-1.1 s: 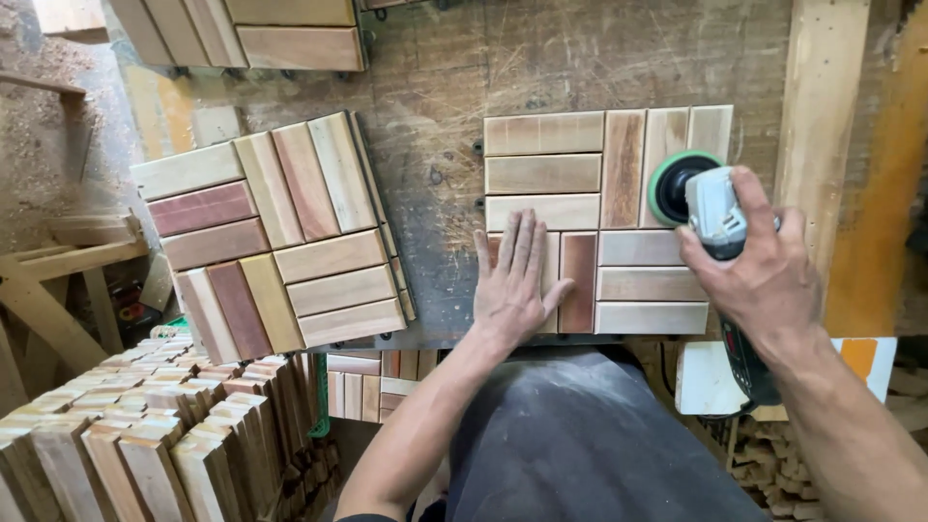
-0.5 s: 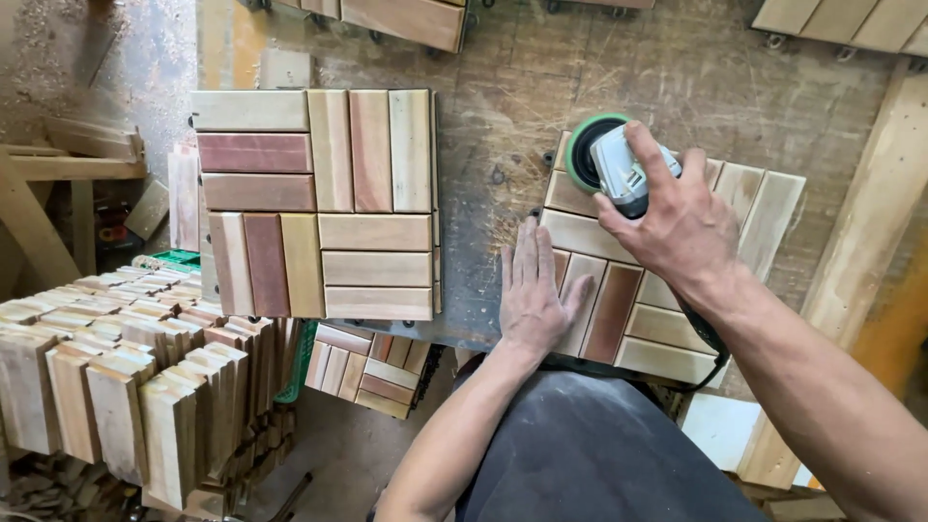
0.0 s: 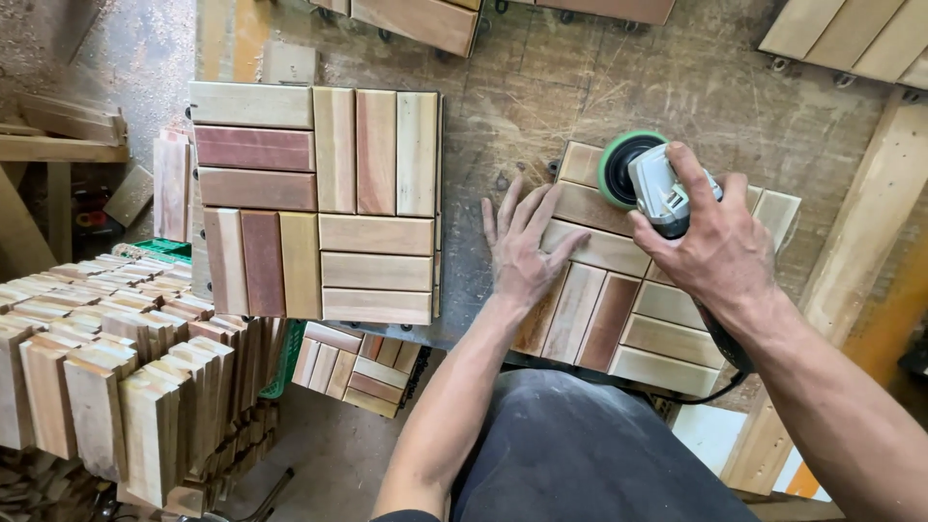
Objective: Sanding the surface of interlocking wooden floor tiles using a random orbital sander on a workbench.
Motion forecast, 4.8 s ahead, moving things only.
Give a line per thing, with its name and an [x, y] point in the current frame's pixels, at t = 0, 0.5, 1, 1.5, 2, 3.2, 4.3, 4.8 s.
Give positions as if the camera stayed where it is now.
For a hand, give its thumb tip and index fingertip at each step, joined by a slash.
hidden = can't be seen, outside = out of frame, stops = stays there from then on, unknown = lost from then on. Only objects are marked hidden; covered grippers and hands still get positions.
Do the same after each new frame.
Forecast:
orbital sander with green pad: [655, 183] [604, 184] [587, 184] [586, 221] [617, 262] [657, 311] [614, 357] [768, 318]
left hand: [587, 233]/[559, 188] [574, 268]/[541, 240] [567, 278]/[528, 281] [547, 270]/[523, 278] [539, 281]/[523, 260] [548, 253]/[546, 248] [553, 246]/[544, 235] [603, 270]/[595, 221]
right hand: [634, 221]/[674, 148] [587, 225]/[607, 148] [569, 224]/[586, 149] [574, 263]/[589, 189] [599, 301]/[618, 237] [633, 345]/[663, 289] [596, 395]/[601, 342] [723, 346]/[796, 296]

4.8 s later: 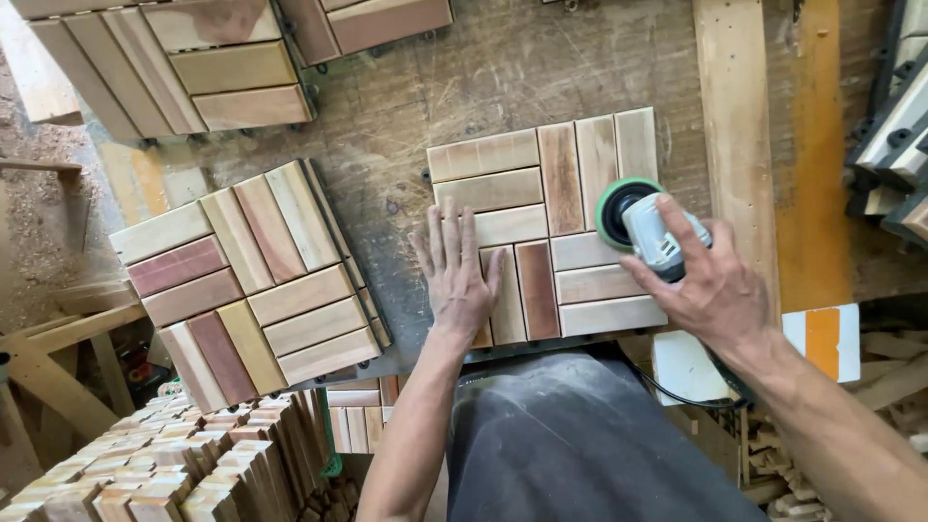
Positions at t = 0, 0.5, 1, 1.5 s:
orbital sander with green pad: [650, 231] [685, 306] [655, 325] [658, 349]
left hand: [503, 248]/[467, 209] [519, 224]/[491, 179] [532, 222]/[505, 175] [568, 255]/[552, 203]
right hand: [626, 273]/[662, 201] [657, 346]/[700, 289] [630, 363]/[667, 309] [633, 392]/[671, 337]

